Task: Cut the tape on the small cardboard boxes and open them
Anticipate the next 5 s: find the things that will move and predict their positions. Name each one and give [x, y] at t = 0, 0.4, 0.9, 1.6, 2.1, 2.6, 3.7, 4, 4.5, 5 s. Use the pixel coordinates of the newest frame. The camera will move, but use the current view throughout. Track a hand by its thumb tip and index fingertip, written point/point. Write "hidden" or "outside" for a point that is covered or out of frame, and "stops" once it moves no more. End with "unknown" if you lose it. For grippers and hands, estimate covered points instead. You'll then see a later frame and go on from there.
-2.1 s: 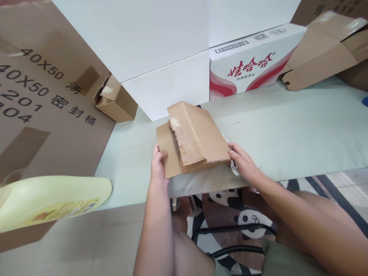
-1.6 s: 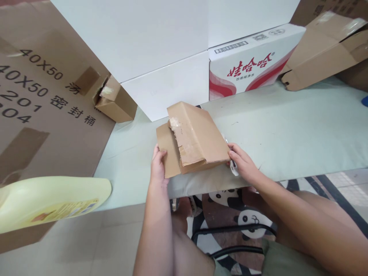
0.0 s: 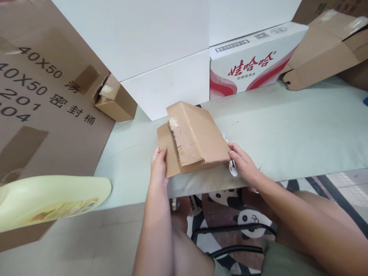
small brown cardboard box: [193, 140] [199, 140] [205, 139] [198, 140] stops
silver utility knife: [232, 159] [238, 159] [244, 148] [238, 146] [237, 143] stops
left hand: [168, 146]/[167, 147] [176, 147]/[172, 146] [186, 145]/[187, 142] [188, 149]/[184, 147] [181, 149]/[181, 149] [178, 147]/[181, 150] [176, 145]/[176, 144] stops
right hand: [228, 151]/[221, 150] [235, 150]/[228, 149] [241, 150]/[235, 145] [235, 148]/[229, 140] [233, 151]/[228, 141] [232, 151]/[228, 143] stops

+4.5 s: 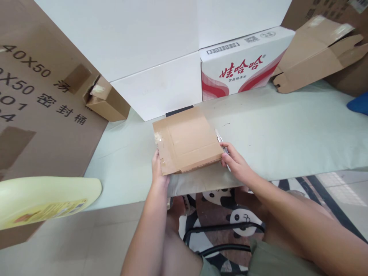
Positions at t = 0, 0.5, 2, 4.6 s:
small brown cardboard box: [187, 140] [187, 140] [187, 141] [85, 134]

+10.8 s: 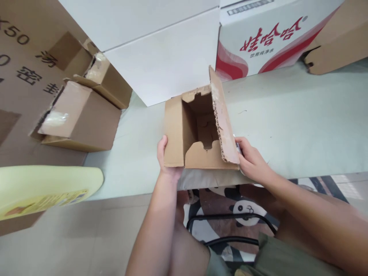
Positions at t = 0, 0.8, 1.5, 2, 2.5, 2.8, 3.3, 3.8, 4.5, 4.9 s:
small brown cardboard box: [200, 127] [199, 128] [199, 128] [198, 127] [200, 122] [205, 119] [207, 118] [205, 119] [212, 121] [213, 123]
silver utility knife: [238, 148] [236, 147] [235, 146] [235, 145] [238, 145] [242, 161] [247, 156] [247, 142] [263, 131] [263, 127]
left hand: [164, 134]/[177, 132] [163, 134]/[176, 132] [163, 133]/[175, 131] [164, 134]/[176, 131] [170, 136]/[169, 137] [181, 142]/[179, 131] [193, 153]/[188, 142] [187, 149]/[187, 140] [190, 151]/[187, 136] [195, 156]/[193, 148]
right hand: [232, 152]/[229, 146] [232, 152]/[228, 147] [233, 152]/[230, 147] [233, 152]/[229, 146] [235, 148]/[230, 139] [236, 148]/[227, 142] [240, 144]/[240, 147] [237, 146]/[235, 133] [247, 143]/[252, 139] [247, 142]/[250, 136]

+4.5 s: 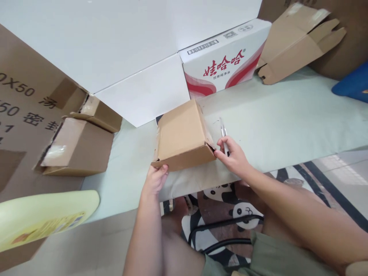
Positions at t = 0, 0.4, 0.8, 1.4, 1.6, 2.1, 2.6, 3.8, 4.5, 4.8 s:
silver utility knife: [224, 140] [226, 136] [223, 139] [219, 143] [218, 142] [218, 142] [219, 142] [217, 142] [215, 137] [214, 136]
left hand: [167, 164]/[168, 151] [173, 168]/[175, 160] [177, 170]/[178, 163] [168, 168]/[168, 154] [172, 168]/[173, 157] [176, 167]/[174, 158] [177, 168]/[174, 158] [177, 166]/[176, 157] [182, 169]/[178, 161] [181, 169]/[178, 160]
right hand: [214, 151]/[219, 147] [216, 149]/[218, 144] [214, 149]/[216, 142] [214, 147]/[212, 143] [212, 147]/[209, 143] [213, 148]/[211, 144] [215, 148]/[212, 143] [213, 146]/[211, 145] stops

